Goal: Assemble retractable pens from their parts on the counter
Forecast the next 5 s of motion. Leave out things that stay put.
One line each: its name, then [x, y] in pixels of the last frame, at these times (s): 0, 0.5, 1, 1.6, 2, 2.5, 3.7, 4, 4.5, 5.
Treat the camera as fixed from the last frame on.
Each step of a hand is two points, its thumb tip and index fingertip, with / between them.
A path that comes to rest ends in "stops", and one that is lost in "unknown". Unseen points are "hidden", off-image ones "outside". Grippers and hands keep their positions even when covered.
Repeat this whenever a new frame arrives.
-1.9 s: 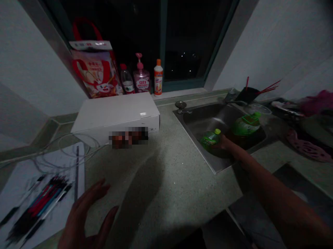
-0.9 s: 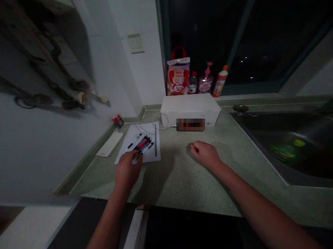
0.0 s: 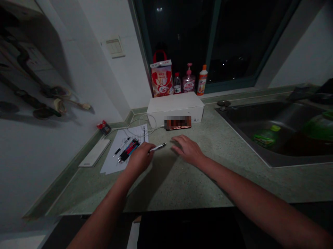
white retractable pen barrel with black clicker: [160, 147] [177, 139] [181, 139] [180, 141] [179, 140] [178, 141] [180, 141] stops
black pen grip section: [152, 150] [168, 140] [171, 140] [172, 143] [176, 146] [171, 143] [170, 142] [171, 143] stops
left hand: [151, 151]/[155, 148] [169, 142]/[171, 139] [171, 143]/[173, 141] [173, 146]/[176, 144] [178, 150]/[178, 143] [171, 145]/[174, 144] stops
right hand: [173, 146]/[172, 141] [182, 140]/[180, 140] [182, 139]/[180, 139] [181, 137]/[183, 138] [178, 131]/[180, 135] [179, 141]/[182, 143] [180, 141]/[181, 142] [180, 143]/[179, 143] stops

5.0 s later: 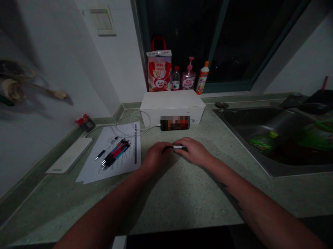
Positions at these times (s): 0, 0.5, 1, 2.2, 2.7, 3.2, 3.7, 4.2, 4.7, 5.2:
white retractable pen barrel with black clicker: [178, 147] [177, 147] [184, 139] [174, 143] stops
black pen grip section: [169, 147] [170, 148] [165, 145] [174, 160] [174, 160] [174, 160] [175, 161] [169, 149] [166, 149] [164, 149]
thin pen ink refill: hidden hidden [175, 142] [182, 159] [182, 159] [182, 159] [183, 159] [174, 149] [173, 149] [173, 152]
left hand: [169, 149]/[172, 148] [169, 150]/[173, 148] [165, 148]/[169, 146] [171, 145]/[173, 146] [168, 149]/[171, 148] [168, 149]/[170, 148] [175, 163]/[175, 162] [167, 151]/[170, 150] [166, 151]/[168, 150] [164, 149]/[165, 149]
right hand: [177, 149]/[174, 147] [176, 149]/[175, 148] [185, 139]/[182, 139] [177, 144]/[172, 144] [176, 145]/[174, 143] [175, 145]/[174, 144] [178, 143]/[177, 143] [178, 150]/[176, 150] [180, 148]/[179, 150] [183, 151]/[180, 152]

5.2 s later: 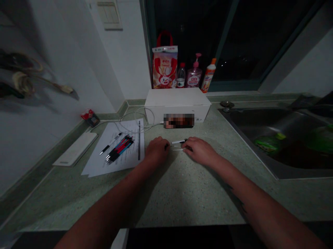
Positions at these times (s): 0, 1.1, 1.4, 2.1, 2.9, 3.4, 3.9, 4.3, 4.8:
black pen grip section: [167, 147] [177, 143] [177, 143] [180, 143] [181, 144] [183, 148] [182, 156] [181, 148] [182, 144]
left hand: [167, 147]/[168, 147] [171, 145]/[174, 145] [171, 144]/[173, 144] [172, 144]/[174, 146] [175, 146]/[176, 146] [166, 143]/[168, 143] [162, 147]/[166, 144] [169, 144]/[170, 145] [173, 145]/[173, 146]
right hand: [186, 149]/[183, 150] [182, 141]/[181, 145] [182, 142]/[181, 145] [179, 146]/[178, 144] [178, 146]/[176, 147] [179, 151]/[177, 149] [179, 160]/[177, 156] [179, 152]/[178, 150] [180, 148]/[180, 146]

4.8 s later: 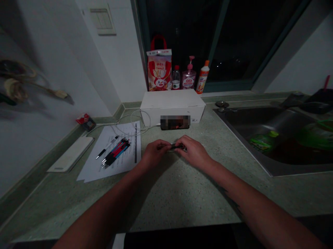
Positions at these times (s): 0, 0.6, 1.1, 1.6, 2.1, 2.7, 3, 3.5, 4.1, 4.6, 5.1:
black pen grip section: [178, 146] [178, 146] [177, 144] [178, 146] [178, 145] [179, 157] stops
right hand: [176, 150]/[177, 148] [175, 149]/[173, 145] [175, 147]/[175, 147] [175, 148]/[175, 145] [176, 147]/[175, 148] [184, 150]/[182, 152] [183, 150]/[182, 152] [181, 151]/[180, 153] [180, 145]/[178, 145] [180, 147]/[177, 146] [185, 144]/[181, 143]

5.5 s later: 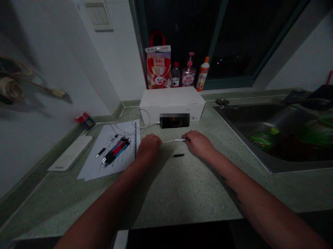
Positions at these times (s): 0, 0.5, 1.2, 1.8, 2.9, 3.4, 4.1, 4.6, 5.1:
white retractable pen barrel with black clicker: [180, 140] [179, 142] [187, 131] [179, 132] [179, 139] [179, 140] [178, 145] stops
black pen grip section: [178, 156] [178, 156] [180, 154] [165, 139] [167, 141] [167, 141] [168, 145] stops
thin pen ink refill: [168, 142] [169, 144] [172, 138] [174, 134] [174, 140] [173, 140] hidden hidden hidden
left hand: [158, 142]/[160, 145] [159, 143]/[160, 146] [178, 154]/[178, 145] [165, 141]/[168, 137] [166, 143]/[171, 141] [166, 143]/[170, 141] [168, 146]/[172, 144] stops
right hand: [187, 141]/[184, 141] [186, 142]/[183, 142] [186, 133]/[185, 129] [186, 137]/[178, 132] [182, 141]/[176, 140] [183, 140]/[177, 140] [177, 146]/[173, 145] stops

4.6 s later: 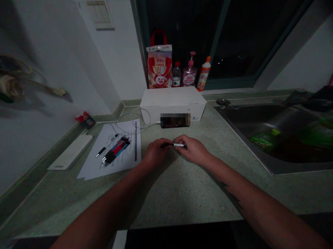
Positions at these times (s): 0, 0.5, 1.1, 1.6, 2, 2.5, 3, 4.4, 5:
white retractable pen barrel with black clicker: [179, 145] [179, 145] [177, 144] [177, 143] [177, 143] [177, 144] [181, 138] [182, 142] [198, 124]
black pen grip section: [168, 145] [168, 144] [169, 144] [170, 142] [172, 143] [172, 143] [175, 145] [179, 151] [202, 130]
left hand: [169, 146]/[172, 145] [168, 147]/[171, 145] [169, 144]/[169, 144] [169, 143]/[168, 142] [169, 143]/[169, 143] [168, 144]/[169, 145] [173, 150]/[171, 150] [179, 158]/[176, 158] [175, 153]/[177, 148]
right hand: [176, 147]/[175, 144] [176, 148]/[175, 145] [176, 144]/[175, 146] [177, 143]/[176, 145] [177, 143]/[176, 145] [178, 144]/[176, 149] [184, 130]/[186, 127] [181, 134]/[183, 127] [196, 129]/[195, 127]

